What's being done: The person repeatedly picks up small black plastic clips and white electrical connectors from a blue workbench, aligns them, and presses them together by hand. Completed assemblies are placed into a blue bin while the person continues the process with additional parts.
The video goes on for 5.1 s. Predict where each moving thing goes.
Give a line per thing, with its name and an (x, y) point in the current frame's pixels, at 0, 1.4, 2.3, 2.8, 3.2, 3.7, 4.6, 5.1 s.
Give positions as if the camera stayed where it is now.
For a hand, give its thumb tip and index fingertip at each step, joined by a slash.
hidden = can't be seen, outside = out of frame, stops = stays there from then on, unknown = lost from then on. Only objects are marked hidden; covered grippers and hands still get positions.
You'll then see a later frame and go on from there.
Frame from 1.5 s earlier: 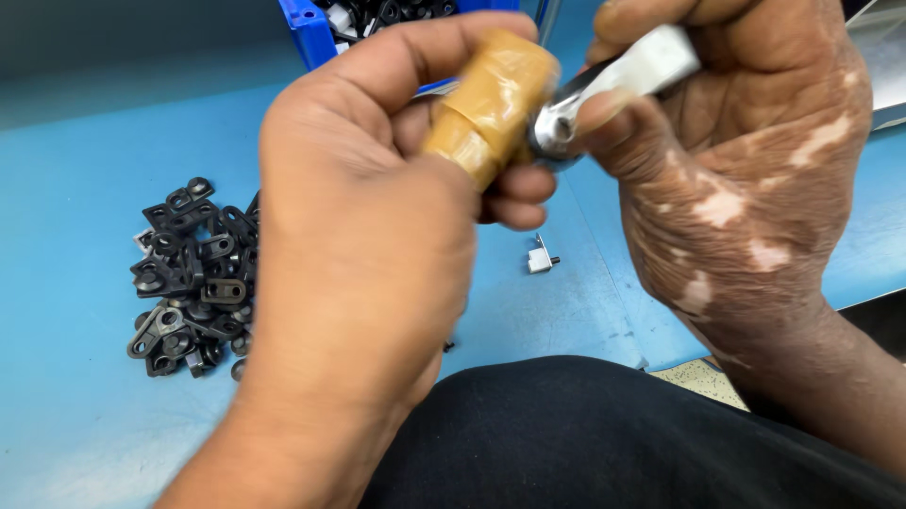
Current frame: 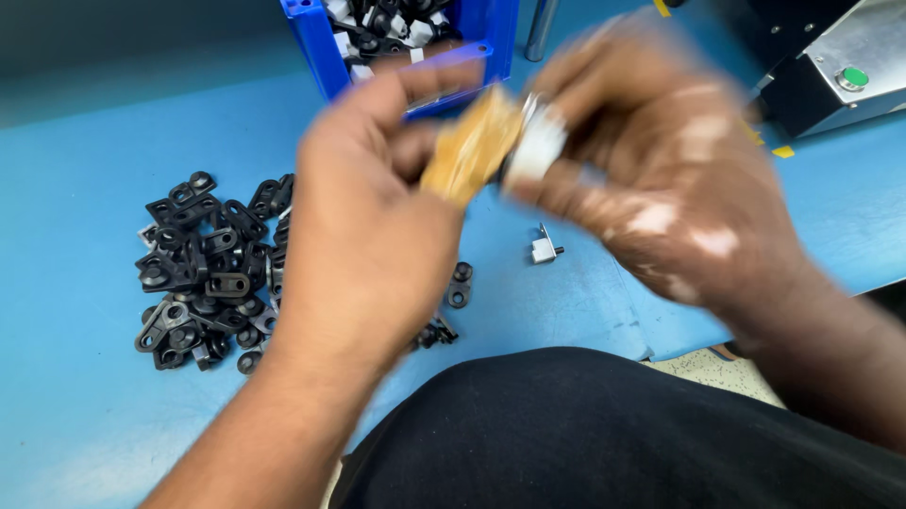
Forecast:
white electrical connector: (544, 249) (528, 136) (539, 83) (570, 99) (569, 124) (616, 107) (593, 111) (567, 123)
black plastic clip: hidden (489, 183) (533, 170) (537, 181) (519, 202) (545, 131) (542, 104) (540, 86)
left hand: (440, 210)/(467, 117) (446, 168)/(477, 168) (520, 127)/(510, 66) (517, 167)/(511, 82) (518, 142)/(511, 99) (498, 145)/(509, 99) (519, 76)/(496, 2) (504, 122)/(491, 31)
right hand: (477, 207)/(496, 145) (530, 176)/(527, 128) (540, 106)/(540, 72) (564, 158)/(600, 71) (545, 175)/(597, 94) (576, 160)/(631, 91) (549, 133)/(567, 86) (531, 175)/(603, 76)

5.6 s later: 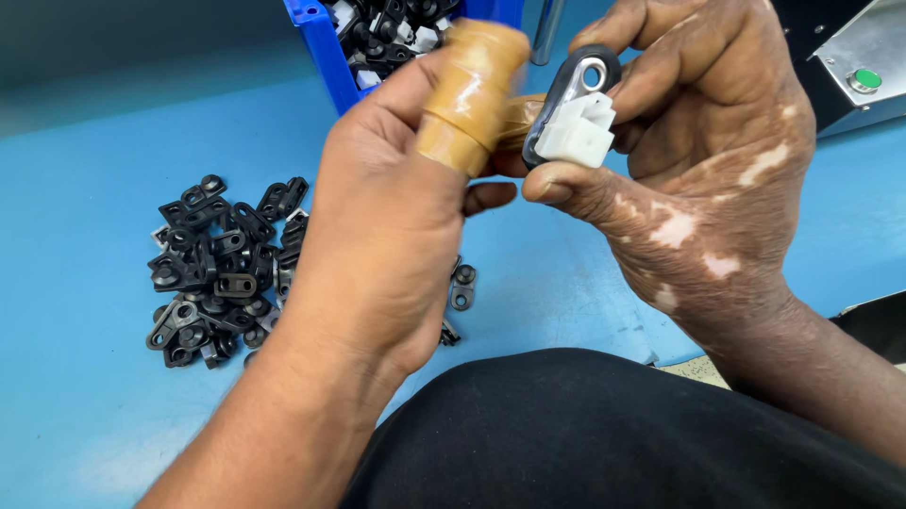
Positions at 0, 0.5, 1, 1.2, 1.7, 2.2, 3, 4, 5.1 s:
white electrical connector: (576, 131) (544, 172) hidden hidden hidden hidden hidden hidden hidden
black plastic clip: (562, 92) (521, 154) hidden hidden hidden hidden hidden hidden hidden
black plastic clip: hidden hidden hidden (385, 184) (263, 260) hidden hidden hidden hidden
black plastic clip: hidden hidden hidden hidden hidden hidden hidden (439, 249) (490, 183)
white electrical connector: hidden hidden hidden hidden hidden hidden (600, 177) (541, 168) (522, 178)
white electrical connector: hidden hidden hidden hidden hidden hidden (614, 210) (551, 244) (551, 244)
left hand: (502, 98)/(526, 80) (437, 195)/(482, 90) (449, 253)/(440, 235) (374, 215)/(374, 176) (248, 298)/(240, 236) (426, 326)/(447, 291) (437, 297)/(440, 249) (425, 262)/(438, 207) (458, 183)/(487, 181)
right hand: (539, 187)/(626, 81) (524, 223)/(563, 150) (554, 156)/(568, 101) (610, 201)/(621, 174) (553, 289)/(563, 265) (500, 335)/(500, 294) (624, 234)/(661, 198) (525, 181)/(525, 168) (539, 192)/(520, 152)

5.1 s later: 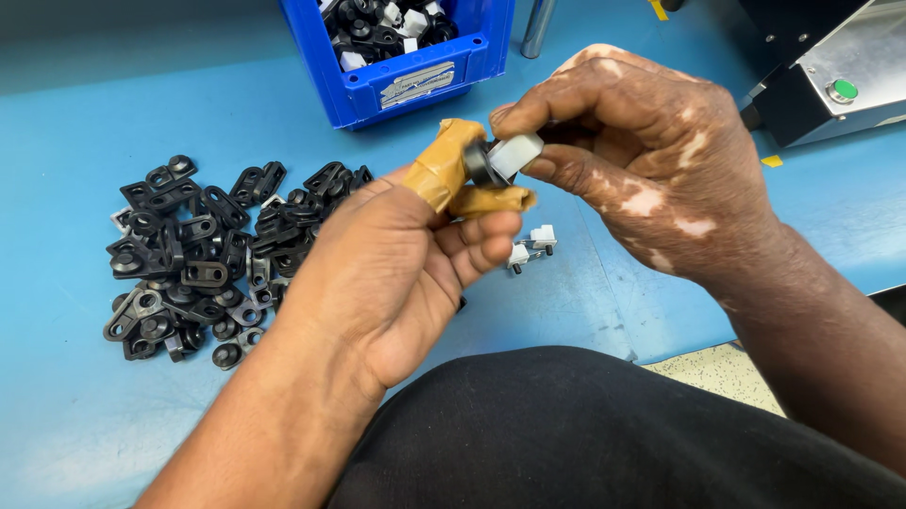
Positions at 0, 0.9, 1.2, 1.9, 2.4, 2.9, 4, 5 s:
black plastic clip: (480, 164) (509, 170) (534, 107) (574, 69) (564, 58) (552, 46) hidden hidden
white electrical connector: (515, 154) (551, 93) (591, 72) (650, 51) (627, 74) (584, 95) hidden hidden
white electrical connector: (518, 155) (518, 155) (518, 155) (518, 155) (518, 155) (518, 155) (518, 155) (548, 86)
left hand: (448, 162)/(478, 163) (491, 131)/(490, 105) (481, 148)/(467, 76) (482, 118)/(492, 65) (528, 64)/outside (511, 56)/outside (465, 237)/(437, 218) (445, 135)/(485, 136)
right hand: (532, 170)/(514, 128) (534, 140)/(577, 70) (568, 122)/(629, 43) (618, 109)/(643, 60) (565, 73)/(602, 47) (551, 146)/(629, 53) (502, 59)/outside (559, 115)/(565, 60)

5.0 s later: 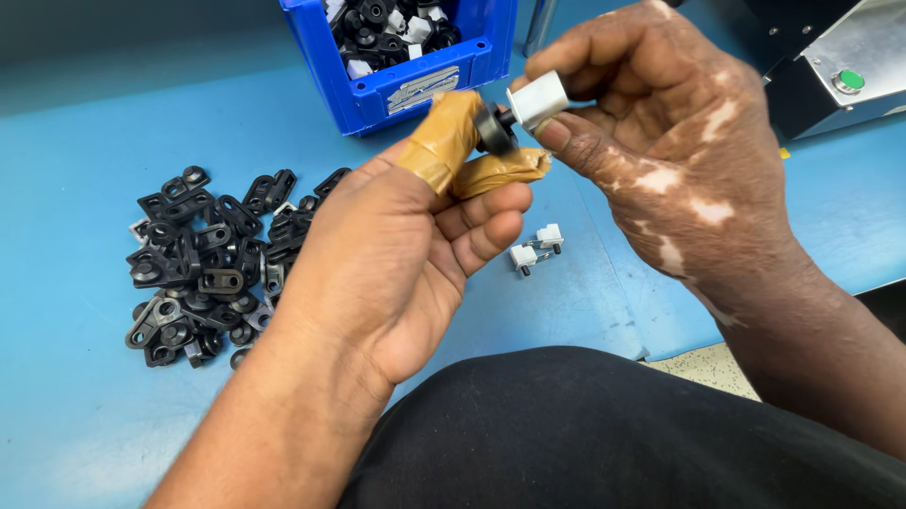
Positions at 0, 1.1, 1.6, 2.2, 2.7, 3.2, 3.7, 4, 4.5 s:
white electrical connector: (538, 100) (560, 68) (626, 56) (634, 43) (557, 125) (562, 89) (545, 134) (534, 246) hidden
black plastic clip: (494, 129) (511, 111) hidden hidden (542, 74) (540, 59) (531, 92) (513, 232) hidden
left hand: (440, 149)/(480, 148) (458, 103)/(483, 27) (500, 110)/(488, 17) (547, 45)/outside (485, 122)/(505, 5) (470, 140)/(475, 69) (443, 167)/(501, 49) (412, 249)/(423, 187) (427, 274)/(435, 248)
right hand: (550, 128)/(554, 73) (541, 124)/(584, 39) (566, 84)/(575, 60) (584, 84)/(598, 39) (487, 168)/(591, 56) (527, 151)/(598, 66) (508, 188)/(578, 99) (521, 281)/(525, 225) (441, 227)/(414, 202)

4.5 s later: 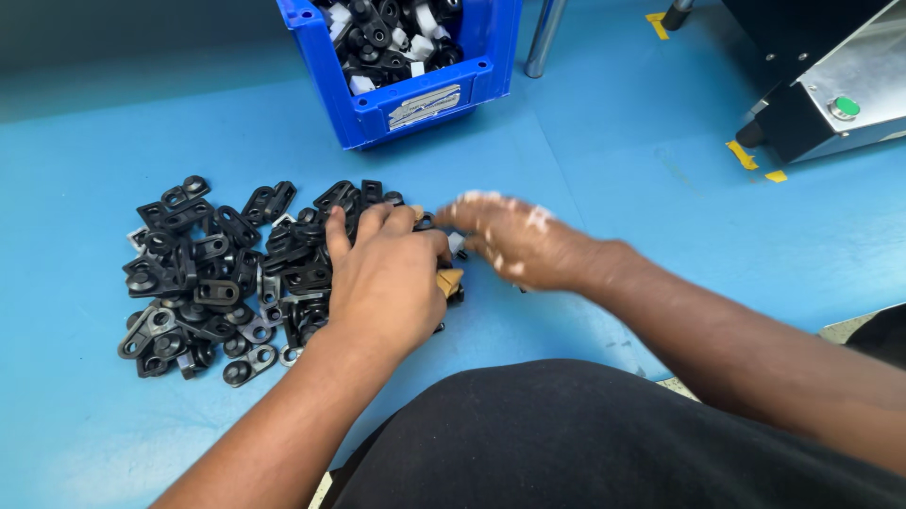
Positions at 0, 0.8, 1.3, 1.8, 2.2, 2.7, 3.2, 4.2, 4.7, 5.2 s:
white electrical connector: (456, 243) (505, 131) (496, 143) (519, 86) (542, 88) (600, 51) (635, 69) (572, 144) (567, 156) (543, 193)
black plastic clip: hidden (473, 188) (449, 144) (509, 149) (499, 169) (535, 92) (557, 102) (602, 121) (556, 135) (525, 177)
left hand: (433, 279)/(441, 253) (445, 167)/(470, 151) (425, 158)/(462, 151) (474, 148)/(483, 63) (486, 141)/(492, 79) (510, 75)/(493, 22) (514, 118)/(488, 48) (540, 137)/(548, 35) (501, 136)/(518, 129) (452, 236)/(487, 144)
right hand: (448, 233)/(421, 208) (510, 151)/(503, 109) (510, 161)/(497, 116) (515, 103)/(514, 64) (522, 139)/(561, 81) (576, 114)/(624, 43) (575, 105)/(590, 62) (498, 202)/(588, 64) (532, 210)/(600, 117) (514, 228)/(547, 169)

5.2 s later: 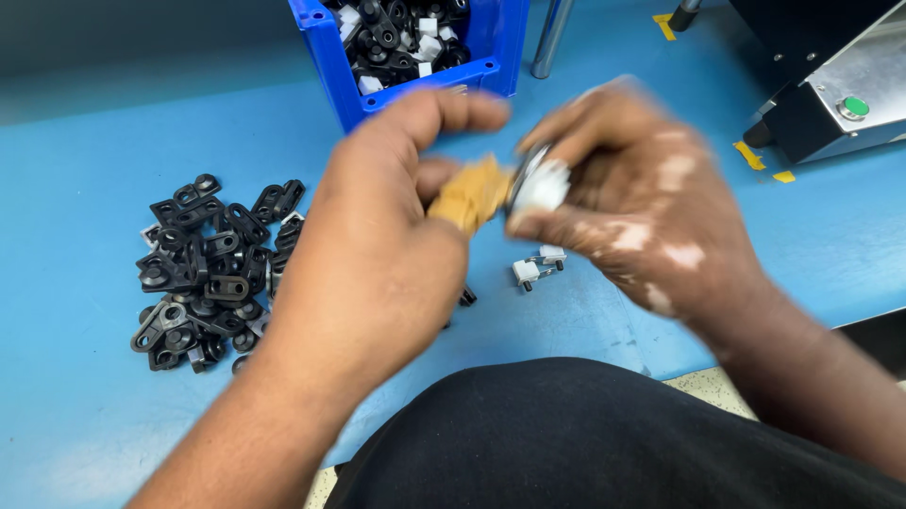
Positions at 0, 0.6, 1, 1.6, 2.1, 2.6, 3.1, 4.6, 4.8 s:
white electrical connector: (525, 271) (525, 271) (516, 184) (521, 170) (557, 119) (571, 97) (624, 83) (734, 47) (713, 25)
black plastic clip: hidden (483, 209) (459, 219) (478, 156) (548, 156) (533, 118) (563, 166) hidden (601, 31)
left hand: (451, 232)/(486, 140) (457, 232)/(483, 206) (443, 231)/(466, 178) (442, 197)/(475, 185) (512, 184)/(538, 93) (504, 138)/(494, 67) (546, 150)/(531, 60) (532, 129)/(546, 13) (506, 114)/(534, 21)
right hand: (513, 223)/(546, 165) (520, 276)/(496, 236) (515, 211)/(514, 166) (530, 192)/(528, 149) (555, 124)/(531, 102) (569, 146)/(599, 66) (587, 140)/(646, 57) (637, 88)/(639, 83) (638, 80)/(652, 73)

